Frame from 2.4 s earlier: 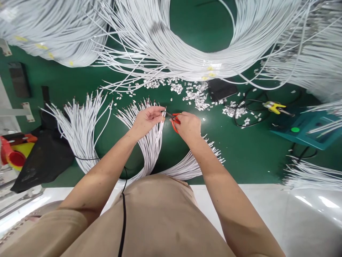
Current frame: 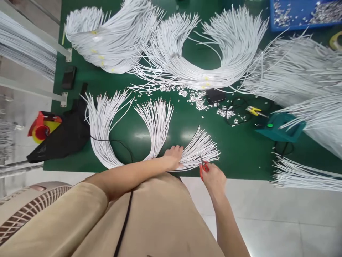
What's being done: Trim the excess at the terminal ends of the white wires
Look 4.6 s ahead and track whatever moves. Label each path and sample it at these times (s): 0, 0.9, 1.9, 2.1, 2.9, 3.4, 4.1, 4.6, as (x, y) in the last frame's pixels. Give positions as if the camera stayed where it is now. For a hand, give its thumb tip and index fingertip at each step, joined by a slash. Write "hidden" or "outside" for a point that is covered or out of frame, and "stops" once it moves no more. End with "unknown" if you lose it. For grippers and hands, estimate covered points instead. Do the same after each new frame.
red-handled scissors: (203, 166) (181, 173) (182, 163) (180, 163) (214, 162) (187, 161) (179, 158) (182, 159)
small bunch of white wires: (183, 161) (174, 165) (143, 163) (151, 172) (163, 174) (151, 180) (156, 179) (159, 180)
left hand: (183, 165)/(184, 148) (179, 163)/(179, 165) (144, 153)/(147, 154) (143, 164)/(155, 153) (178, 167)/(172, 157) (163, 171)/(162, 152) (168, 168)/(165, 154) (175, 171)/(171, 155)
right hand: (202, 164)/(203, 168) (183, 172)/(178, 167) (182, 166)/(181, 162) (181, 167)/(181, 163) (199, 153)/(190, 153) (173, 160)/(172, 155) (177, 159)/(182, 160) (178, 161)/(183, 159)

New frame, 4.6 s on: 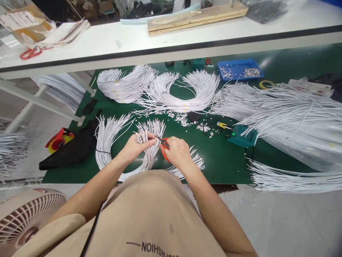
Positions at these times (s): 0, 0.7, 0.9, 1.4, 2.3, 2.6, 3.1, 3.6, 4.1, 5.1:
red-handled scissors: (164, 145) (165, 145) (169, 146) (174, 137) (177, 131) (166, 131) (165, 137) (164, 139) (171, 132) (169, 131)
left hand: (157, 141)/(156, 137) (159, 140)/(158, 138) (158, 138)/(157, 136) (158, 138)/(157, 132) (156, 136)/(156, 132) (157, 137)/(155, 132) (156, 135)/(155, 131) (157, 135)/(156, 133) (158, 136)/(157, 133) (153, 131)/(151, 130)
right hand: (161, 144)/(166, 147) (162, 145)/(167, 149) (164, 143)/(167, 147) (162, 134)/(161, 135) (171, 125)/(168, 123) (155, 128)/(153, 131) (163, 137)/(163, 138) (163, 139)/(165, 141) (161, 130)/(159, 131) (160, 128)/(158, 127)

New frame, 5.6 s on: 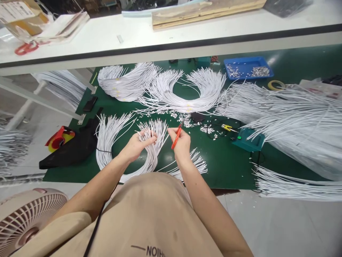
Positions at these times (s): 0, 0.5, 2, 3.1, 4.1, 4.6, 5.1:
red-handled scissors: (177, 134) (168, 133) (172, 134) (168, 136) (166, 140) (164, 140) (173, 135)
right hand: (169, 129)/(168, 131) (156, 131)/(156, 132) (161, 132)/(159, 132) (161, 133)/(160, 133) (161, 139)/(163, 140) (162, 140)/(165, 143) (163, 132)/(161, 132)

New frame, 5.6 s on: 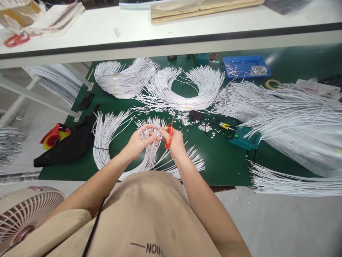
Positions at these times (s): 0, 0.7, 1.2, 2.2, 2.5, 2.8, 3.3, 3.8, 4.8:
red-handled scissors: (170, 133) (168, 133) (160, 132) (165, 137) (166, 137) (164, 138) (169, 132) (169, 132) (163, 132)
right hand: (161, 128)/(159, 130) (161, 130)/(159, 130) (157, 129)/(156, 132) (164, 136)/(165, 139) (167, 138)/(168, 140) (163, 138)/(166, 141) (159, 130)/(159, 129) stops

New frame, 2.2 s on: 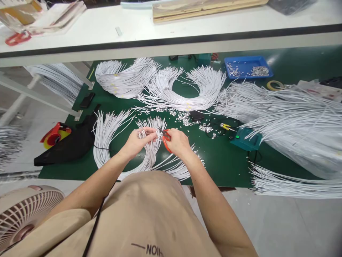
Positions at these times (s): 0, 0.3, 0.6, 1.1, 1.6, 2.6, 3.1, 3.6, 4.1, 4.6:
red-handled scissors: (166, 138) (167, 137) (164, 139) (170, 132) (170, 133) (164, 132) (163, 137) (162, 138) (162, 138) (167, 140)
left hand: (156, 134)/(156, 131) (157, 135)/(156, 131) (157, 133)/(156, 132) (159, 134)/(157, 132) (157, 133)/(157, 133) (158, 137)/(155, 129) (154, 133)/(149, 126) stops
right hand: (164, 137)/(166, 139) (167, 138)/(169, 140) (163, 139)/(166, 141) (160, 130)/(159, 129) (161, 130)/(160, 130) (160, 128)/(159, 130) (161, 136)/(162, 139) (161, 139)/(165, 141) (164, 140)/(166, 142) (161, 137)/(163, 140)

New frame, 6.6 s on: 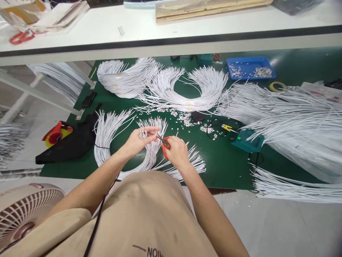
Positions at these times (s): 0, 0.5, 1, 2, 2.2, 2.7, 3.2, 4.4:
red-handled scissors: (165, 143) (165, 143) (172, 138) (159, 152) (151, 150) (144, 149) (140, 150) (149, 147)
small bunch of white wires: (150, 150) (150, 151) (150, 152) (139, 157) (133, 156) (123, 157) (116, 159) (129, 157)
left hand: (157, 137)/(159, 129) (157, 138)/(159, 130) (158, 140)/(159, 129) (144, 143)/(147, 134) (138, 142)/(141, 133) (127, 144)/(132, 135) (119, 146)/(126, 137) (131, 144)/(134, 135)
right hand: (164, 143)/(165, 145) (166, 143)/(167, 146) (162, 135)/(159, 135) (153, 147)/(153, 148) (151, 150)/(152, 152) (145, 149)/(147, 152) (141, 150)/(142, 153) (151, 145)/(153, 147)

